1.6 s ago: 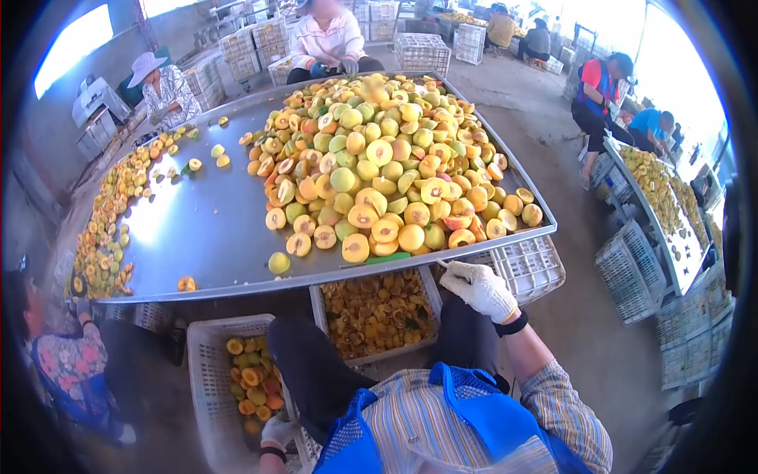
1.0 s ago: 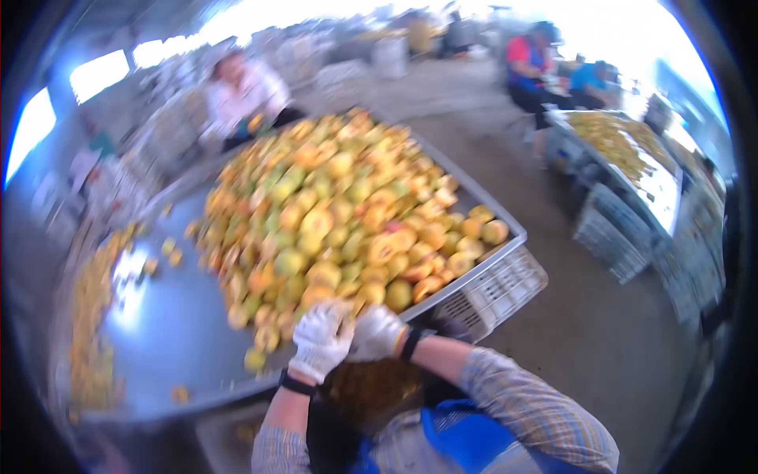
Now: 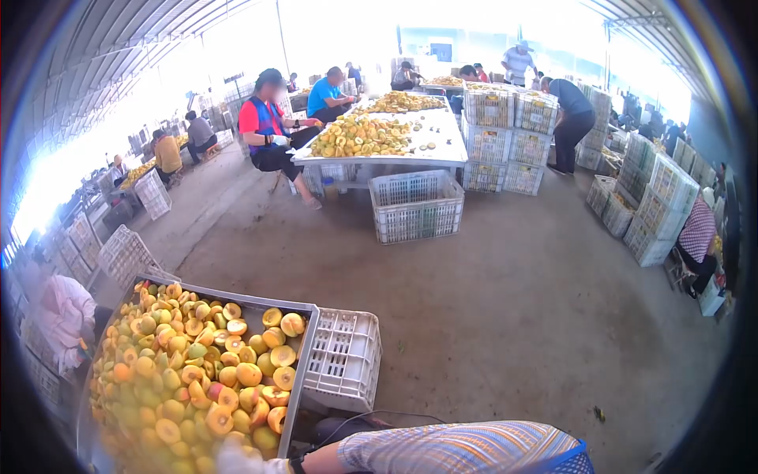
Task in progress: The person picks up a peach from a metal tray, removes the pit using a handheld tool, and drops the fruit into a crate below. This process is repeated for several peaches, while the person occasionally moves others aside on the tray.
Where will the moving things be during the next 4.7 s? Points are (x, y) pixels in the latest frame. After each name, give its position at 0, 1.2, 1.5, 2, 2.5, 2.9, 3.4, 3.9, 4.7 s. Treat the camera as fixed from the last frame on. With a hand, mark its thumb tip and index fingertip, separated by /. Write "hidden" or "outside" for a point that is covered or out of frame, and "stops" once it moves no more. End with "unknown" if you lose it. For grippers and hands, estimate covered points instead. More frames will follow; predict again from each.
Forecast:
left hand: (257, 451)/(240, 443) (256, 452)/(242, 453) (253, 451)/(244, 457) outside unknown

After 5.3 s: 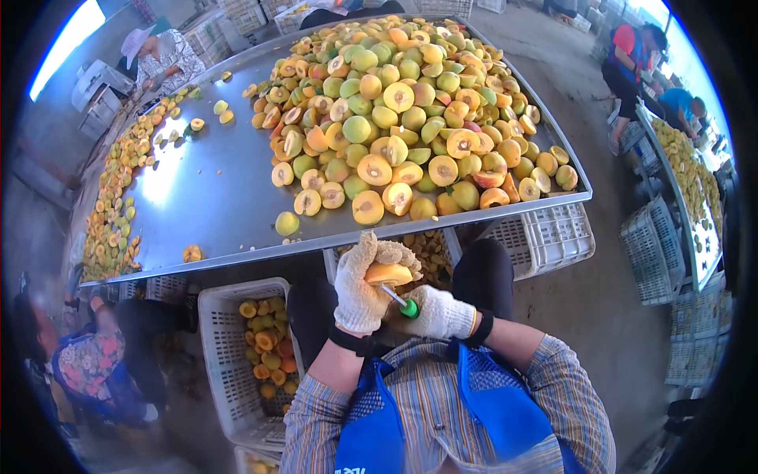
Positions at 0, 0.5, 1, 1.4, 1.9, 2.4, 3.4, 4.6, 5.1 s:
green-handled pitting tool: (400, 301) (386, 303) (406, 276) (424, 280) (435, 268) (389, 277) (400, 297) (409, 289) (380, 280)
orange-yellow peach half: (388, 275) (347, 259) hidden hidden hidden hidden hidden hidden hidden
yellow peach half: (398, 198) (398, 198) (398, 198) (399, 197) (383, 198) (363, 262) (392, 274) hidden hidden
green-skinned peach half: (287, 223) (287, 223) (287, 223) (287, 223) (287, 223) (287, 223) (287, 223) (290, 218) (349, 262)
left hand: (365, 236)/(393, 254) (307, 234)/(338, 238) (289, 262)/(274, 256) (397, 199)/(376, 186) (397, 200)/(382, 184) (324, 251)/(351, 237) (384, 253)/(402, 253) (299, 225)/(286, 210) (317, 254)/(352, 234)
right hand: (393, 329)/(390, 316) (394, 319)/(392, 312) (414, 288)/(412, 273) (427, 291)/(422, 272) (432, 283)/(432, 265) (391, 291)/(390, 267) (396, 333)/(393, 321) (418, 299)/(418, 285) (380, 297)/(376, 273)

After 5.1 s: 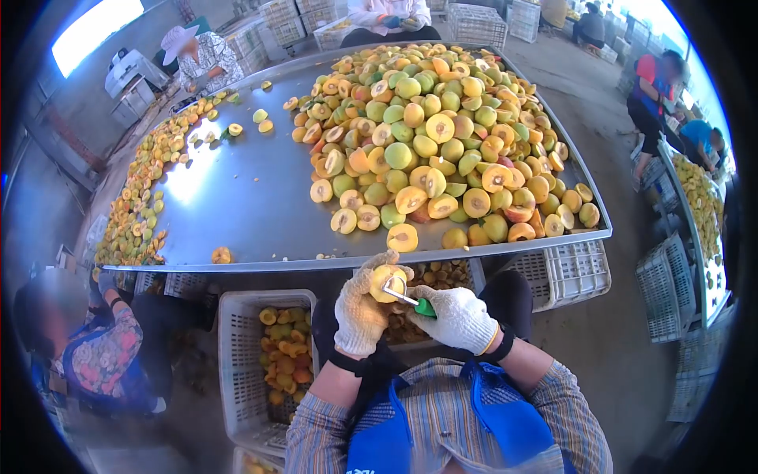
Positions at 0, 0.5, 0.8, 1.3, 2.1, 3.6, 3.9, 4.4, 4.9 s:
green-handled pitting tool: (413, 302) (422, 317) (423, 324) (419, 332) (427, 313) (421, 330) (420, 331) (416, 324) (414, 297)
green-skinned peach half: (387, 283) (408, 307) (416, 310) (403, 300) hidden hidden hidden hidden hidden
small yellow peach half: (343, 220) (343, 220) (343, 220) (343, 220) (360, 227) (410, 317) (414, 320) (384, 281) (386, 282)
left hand: (360, 273)/(393, 257) (387, 278)/(413, 280) (402, 282)/(423, 287) (376, 263)/(405, 278) (363, 236)/(349, 224) (399, 277)/(421, 288) (418, 287)/(432, 292) (351, 254)/(385, 262) (350, 250)/(387, 258)
right hand: (412, 318)/(410, 295) (422, 327)/(425, 316) (420, 340)/(429, 334) (412, 366)/(405, 362) (433, 323)/(428, 308) (419, 345)/(424, 341) (413, 350)/(413, 346) (420, 340)/(426, 337) (421, 307)/(423, 295)

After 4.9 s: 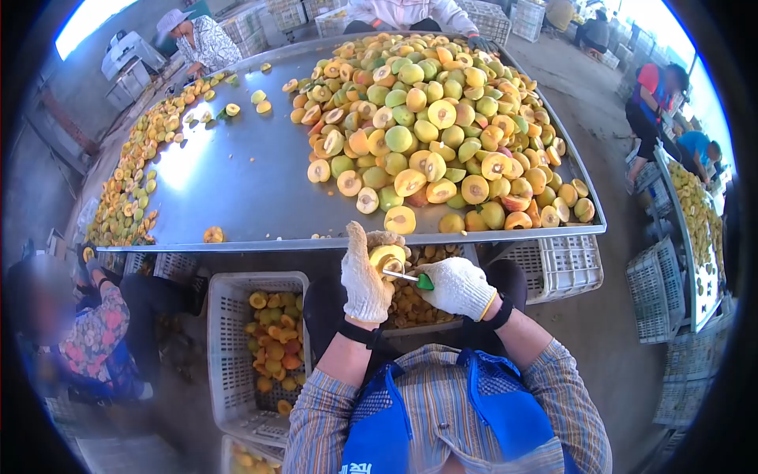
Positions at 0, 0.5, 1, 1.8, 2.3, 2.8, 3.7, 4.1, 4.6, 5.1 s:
green-handled pitting tool: (412, 278) (416, 298) (420, 285) (432, 290) (416, 268) (412, 289) (420, 314) (418, 321) (428, 299) (424, 313)
small pale yellow peach half: (367, 200) (367, 200) (367, 200) (369, 196) (359, 205) (387, 275) (422, 292) (417, 303) (332, 275) hidden
left hand: (350, 227)/(387, 237) (347, 229)/(386, 241) (352, 225)/(393, 239) (371, 203)/(356, 188) (362, 217)/(361, 194) (358, 262)/(386, 254) (403, 259)/(423, 266) (403, 266)/(430, 282) (304, 248)/(333, 252) (347, 205)/(336, 184)
right hand: (419, 289)/(420, 277) (419, 324)/(426, 321) (429, 299)/(431, 291) (441, 298)/(446, 291) (410, 282)/(408, 259) (408, 305)/(410, 283) (414, 332)/(415, 327) (406, 359)/(397, 351) (436, 309)/(441, 306) (436, 321)/(437, 318)

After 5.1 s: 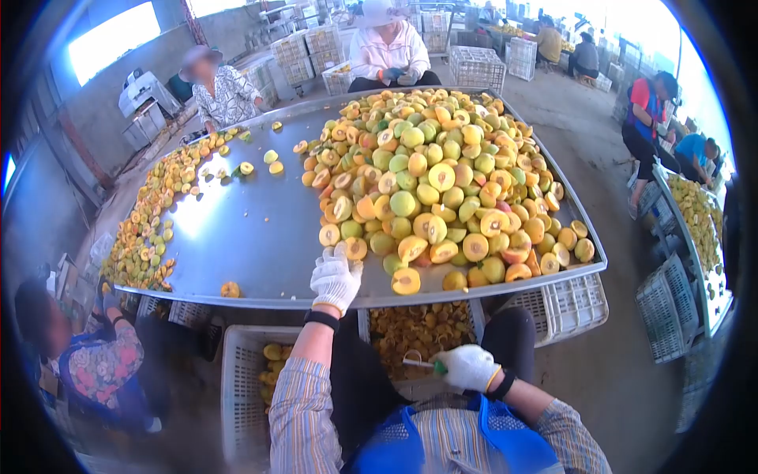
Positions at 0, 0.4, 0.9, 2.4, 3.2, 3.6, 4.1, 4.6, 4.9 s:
green-handled pitting tool: (429, 365) (420, 345) (419, 334) (437, 344) (435, 323) (438, 337) (439, 350) (442, 343) (448, 343)
small orange peach half: (354, 249) (359, 276) (399, 318) hidden hidden hidden hidden hidden hidden
large orange peach half: (412, 248) (412, 248) (412, 248) (412, 248) (404, 303) (422, 327) (431, 343) (434, 337) (435, 337)
left hand: (356, 268)/(345, 249) (368, 280)/(353, 264) (366, 298)/(397, 292) (319, 315)/(305, 312) (378, 281)/(404, 275) (389, 305)/(416, 298) (416, 317)/(432, 317) (407, 311)/(433, 311) (407, 312)/(435, 311)
right hand: (441, 372)/(441, 369) (425, 354)/(421, 339) (415, 348)/(418, 327) (448, 349)/(452, 345) (432, 336)/(435, 319) (442, 351)/(440, 333) (446, 351)/(440, 343) (451, 353)/(446, 337) (454, 351)/(452, 336)

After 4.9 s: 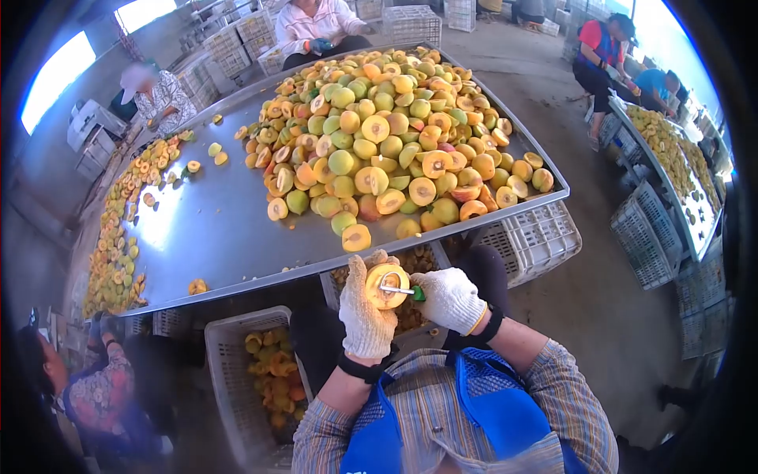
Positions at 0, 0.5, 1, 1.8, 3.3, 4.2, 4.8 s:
green-handled pitting tool: (407, 292) (404, 302) (399, 316) (406, 294) (395, 301) (390, 305) (388, 308)
large orange peach half: (386, 286) (385, 291) (383, 293) (284, 317) hidden hidden hidden
golden peach half: (355, 238) (355, 238) (355, 238) (355, 238) (365, 289) (382, 284) (403, 294)
left hand: (350, 263)/(381, 258) (360, 262)/(382, 263) (369, 271)/(386, 268) (268, 297)/(272, 294) (341, 268)/(366, 262) (344, 260)/(376, 254) (385, 253)/(395, 248)
right hand: (415, 299)/(411, 284) (412, 311)/(406, 305) (398, 335)/(400, 338) (422, 301)/(423, 299) (396, 318)/(397, 297) (388, 323)/(392, 322) (403, 324)/(404, 321)

